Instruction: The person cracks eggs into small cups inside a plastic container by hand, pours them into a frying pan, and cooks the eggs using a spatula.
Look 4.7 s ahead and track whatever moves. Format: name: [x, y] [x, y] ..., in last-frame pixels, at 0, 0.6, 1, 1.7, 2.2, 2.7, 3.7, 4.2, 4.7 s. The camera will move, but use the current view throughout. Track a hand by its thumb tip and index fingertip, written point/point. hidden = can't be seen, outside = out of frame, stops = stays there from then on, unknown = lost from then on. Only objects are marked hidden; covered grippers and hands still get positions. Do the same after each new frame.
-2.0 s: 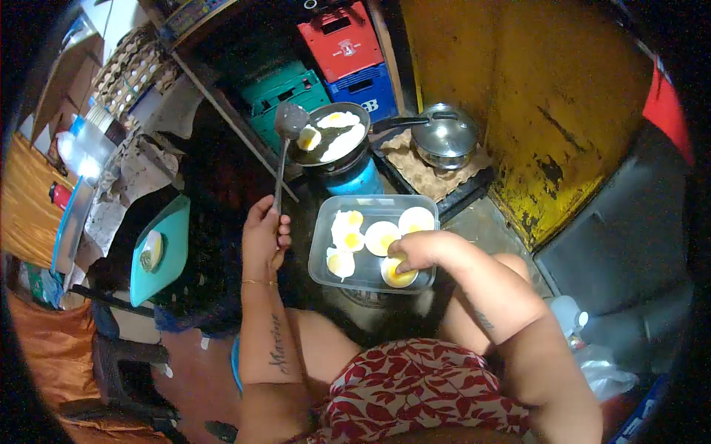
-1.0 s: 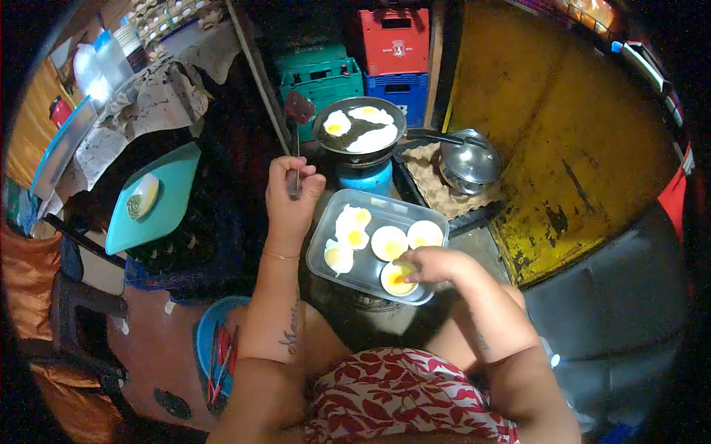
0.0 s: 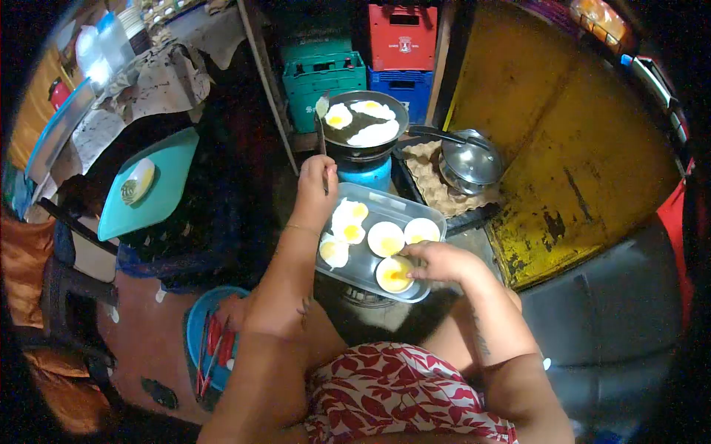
metal slotted spatula: [322, 139] [319, 138] [311, 131] [317, 144] [333, 153] [334, 126] [327, 125] [335, 157] [358, 142]
small round fried egg: [339, 117] [339, 117] [339, 117] [342, 118] [341, 115] [346, 117] [358, 121] [365, 121] [370, 113]
left hand: [331, 168]/[330, 164] [329, 166]/[325, 164] [316, 166]/[316, 160] [314, 182]/[324, 169] [326, 198]/[341, 186] [328, 167]/[337, 158] [311, 155]/[319, 145] [299, 208]/[318, 202] [332, 189]/[347, 182]

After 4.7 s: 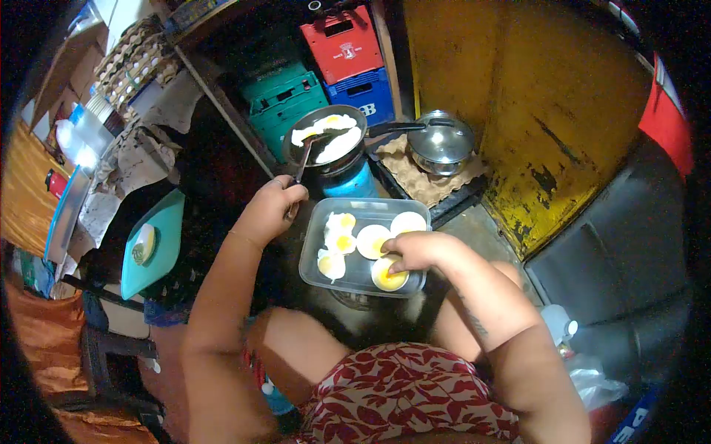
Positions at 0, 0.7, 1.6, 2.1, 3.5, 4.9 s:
metal slotted spatula: [302, 164] [291, 155] [265, 164] [276, 166] [277, 159] [275, 157]
left hand: [293, 212]/[302, 202] [287, 179]/[295, 171] [253, 175]/[254, 172] [261, 181]/[262, 181] stops

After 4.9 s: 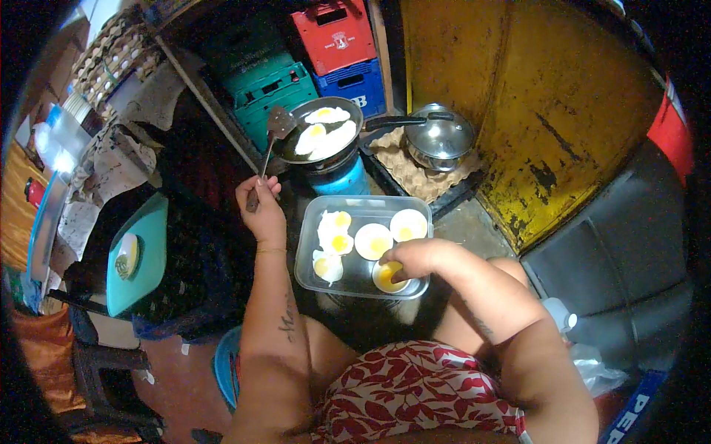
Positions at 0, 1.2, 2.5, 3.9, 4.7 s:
metal slotted spatula: [268, 154] [263, 160] [290, 158] [268, 167] [277, 169]
small round fried egg: [311, 138] [311, 138] [306, 146] [296, 153] [298, 144]
left hand: [258, 180]/[257, 179] [254, 183]/[251, 183] [290, 184]/[289, 182] [250, 197]/[250, 191] [273, 195]/[271, 186]

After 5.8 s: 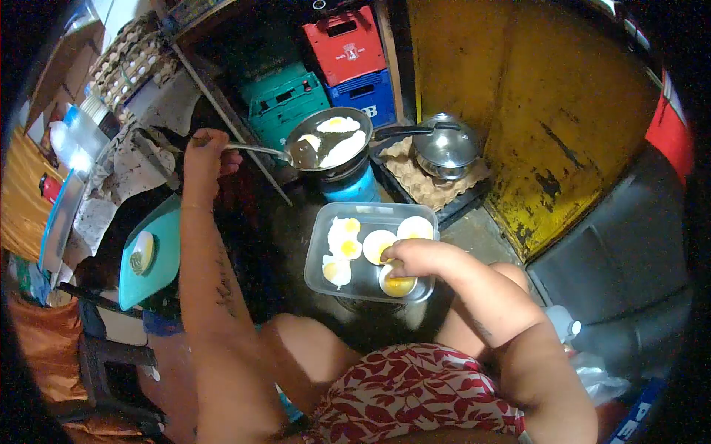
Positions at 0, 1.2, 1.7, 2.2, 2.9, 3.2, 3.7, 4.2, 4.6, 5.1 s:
metal slotted spatula: [261, 150] [297, 171] [302, 171] [304, 172] [288, 175] [280, 177] [280, 182] stops
long fried egg: [344, 149] [357, 138] [356, 137] [350, 140] [340, 134] [330, 134] stops
left hand: [223, 133]/[223, 137] [262, 180]/[267, 180] [270, 184]/[274, 183] [280, 185]/[278, 184] [256, 193]/[258, 194] [242, 200]/[249, 198] [239, 205]/[253, 202] stops
right hand: [393, 278]/[385, 261] [405, 278]/[397, 260] [409, 281]/[401, 263] [408, 284]/[400, 265] [410, 283]/[402, 265] [407, 286]/[400, 266] [404, 286]/[396, 266] stops

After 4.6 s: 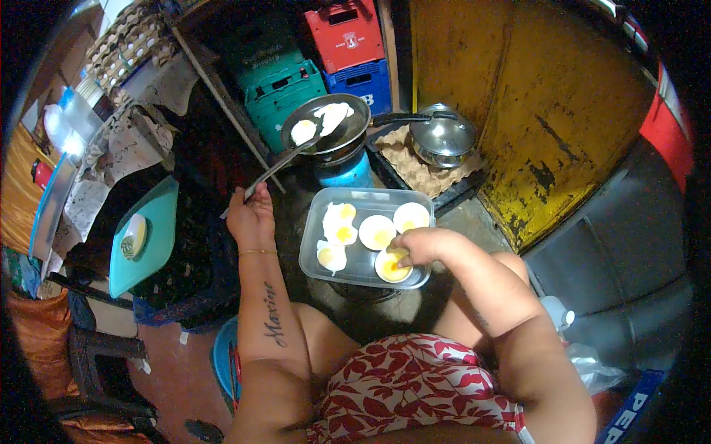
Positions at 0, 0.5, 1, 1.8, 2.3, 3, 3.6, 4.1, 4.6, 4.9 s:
metal slotted spatula: [279, 164] [277, 166] [277, 166] [256, 179] [270, 227] [286, 230] [295, 230] [273, 230] [244, 176] [277, 139]
long fried egg: [333, 118] [332, 119] [333, 118] [321, 131] [336, 204] [344, 216] [350, 216] stops
left hand: [237, 187]/[249, 184] [236, 189]/[249, 185] [236, 188]/[249, 184] [194, 216]/[203, 213] [215, 240]/[217, 237] [252, 234]/[252, 233] [270, 240]/[268, 241] [227, 250]/[226, 249] [198, 216]/[196, 214] [268, 161]/[265, 158]

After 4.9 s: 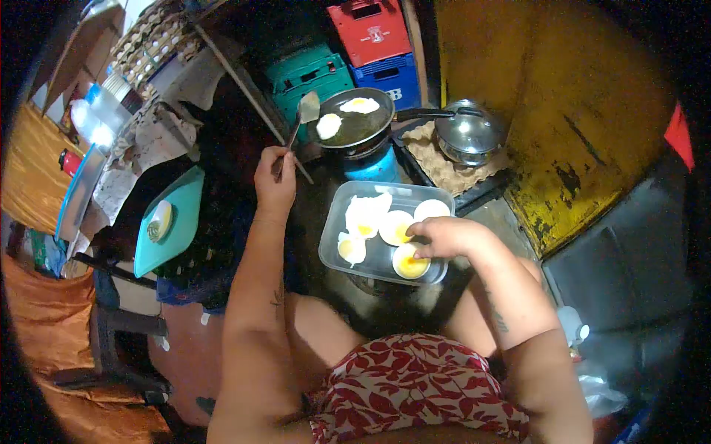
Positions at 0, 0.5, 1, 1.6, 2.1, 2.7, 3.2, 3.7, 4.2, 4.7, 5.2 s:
metal slotted spatula: [295, 133] [304, 134] [292, 139] [304, 133] [296, 143] [324, 143] [330, 148] [334, 150] [336, 149] [318, 146] [314, 153]
small round fried egg: [329, 125] [335, 125] [349, 132] [361, 128] [368, 126] [374, 119] [375, 119] [374, 118] [375, 117] [365, 107] [359, 107]
left hand: [287, 154]/[283, 152] [296, 151]/[292, 149] [270, 152]/[267, 152] [272, 126]/[267, 129] [249, 140]/[250, 142] [284, 154]/[289, 154] [301, 158]/[300, 159] [313, 163]/[310, 162] [317, 163]/[312, 162] [282, 168]/[284, 170] [270, 181]/[286, 176]

